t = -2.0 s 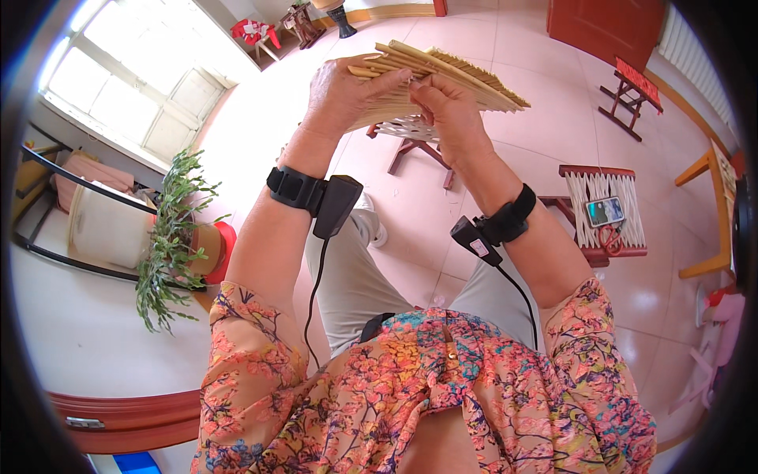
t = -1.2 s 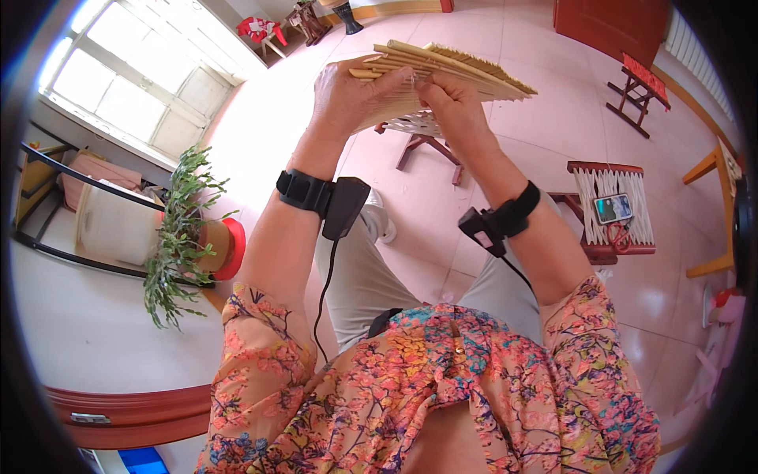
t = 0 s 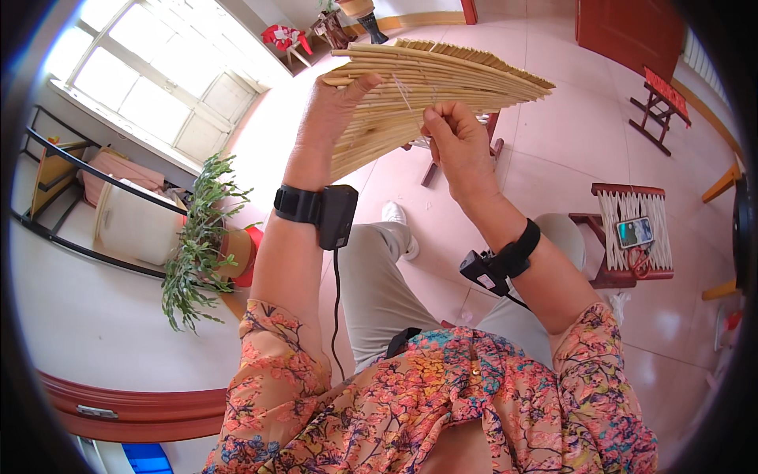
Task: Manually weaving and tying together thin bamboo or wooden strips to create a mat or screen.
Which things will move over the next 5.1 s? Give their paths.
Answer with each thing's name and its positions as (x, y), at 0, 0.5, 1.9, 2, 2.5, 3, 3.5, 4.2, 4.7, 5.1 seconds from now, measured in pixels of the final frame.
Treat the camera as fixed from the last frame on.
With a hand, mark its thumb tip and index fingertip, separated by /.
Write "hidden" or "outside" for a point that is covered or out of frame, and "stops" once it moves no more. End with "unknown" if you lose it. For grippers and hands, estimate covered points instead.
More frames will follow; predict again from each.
bamboo stick mat: (417, 91) (413, 93) (415, 100) (414, 100) (415, 101) (414, 100) (411, 101) (413, 107) (412, 105) (411, 101)
needle with white thread: (432, 102) (397, 139) (406, 89) (406, 89) (403, 90) (417, 77) (455, 89) (471, 87) (401, 103) (402, 115)
left hand: (380, 71)/(374, 66) (383, 73)/(373, 68) (388, 83)/(378, 72) (388, 83)/(378, 71) (389, 84)/(380, 71) (393, 96)/(382, 74) (376, 86)/(369, 74) (385, 92)/(378, 83) (381, 90)/(366, 80) (374, 88)/(370, 76)
right hand: (425, 108)/(426, 112) (400, 140)/(400, 146) (417, 93)/(417, 96) (416, 91)/(416, 94) (415, 92)/(412, 93) (415, 83)/(412, 89) (468, 92)/(464, 93) (465, 106)/(460, 111) (414, 106)/(410, 110) (416, 127)/(405, 132)

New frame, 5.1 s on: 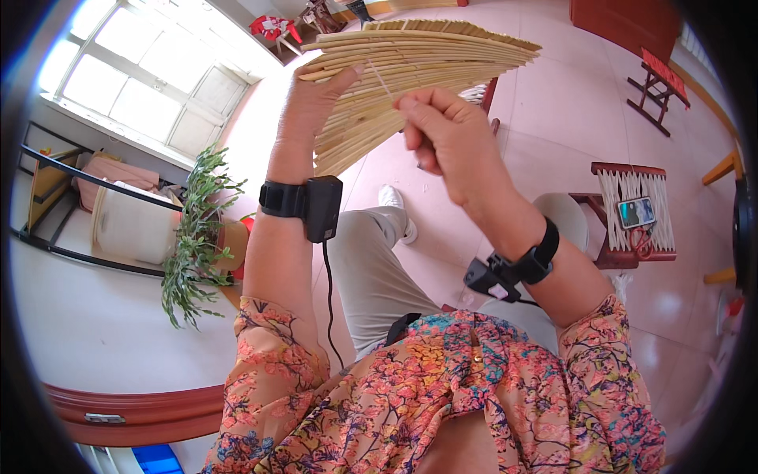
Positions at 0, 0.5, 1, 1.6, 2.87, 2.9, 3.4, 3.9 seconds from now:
bamboo stick mat: (398, 78) (401, 72) (393, 75) hidden (429, 182) (427, 184) (427, 197) (423, 201)
needle with white thread: (386, 90) (312, 100) (368, 77) (371, 77) hidden hidden hidden hidden
right hand: (401, 101)/(390, 108) (329, 119)/(317, 124) (379, 78)/(377, 84) (379, 79)/(378, 85) (478, 240)/(469, 238) (478, 242)/(469, 239) (490, 262)/(481, 257) (494, 260)/(484, 250)

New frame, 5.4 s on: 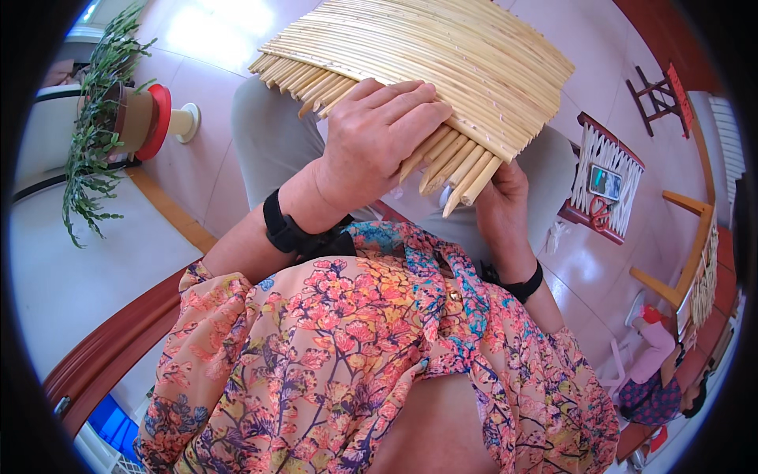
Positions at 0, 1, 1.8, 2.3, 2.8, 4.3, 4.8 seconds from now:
bamboo stick mat: (424, 73) (463, 6) outside outside outside outside outside
needle with white thread: hidden (492, 42) (478, 0) outside outside outside outside
left hand: (432, 135)/(445, 104) (483, 24)/(464, 1) outside outside outside outside outside
right hand: (469, 159)/(464, 134) (498, 44)/(498, 47) (563, 44)/(554, 48) outside outside outside outside

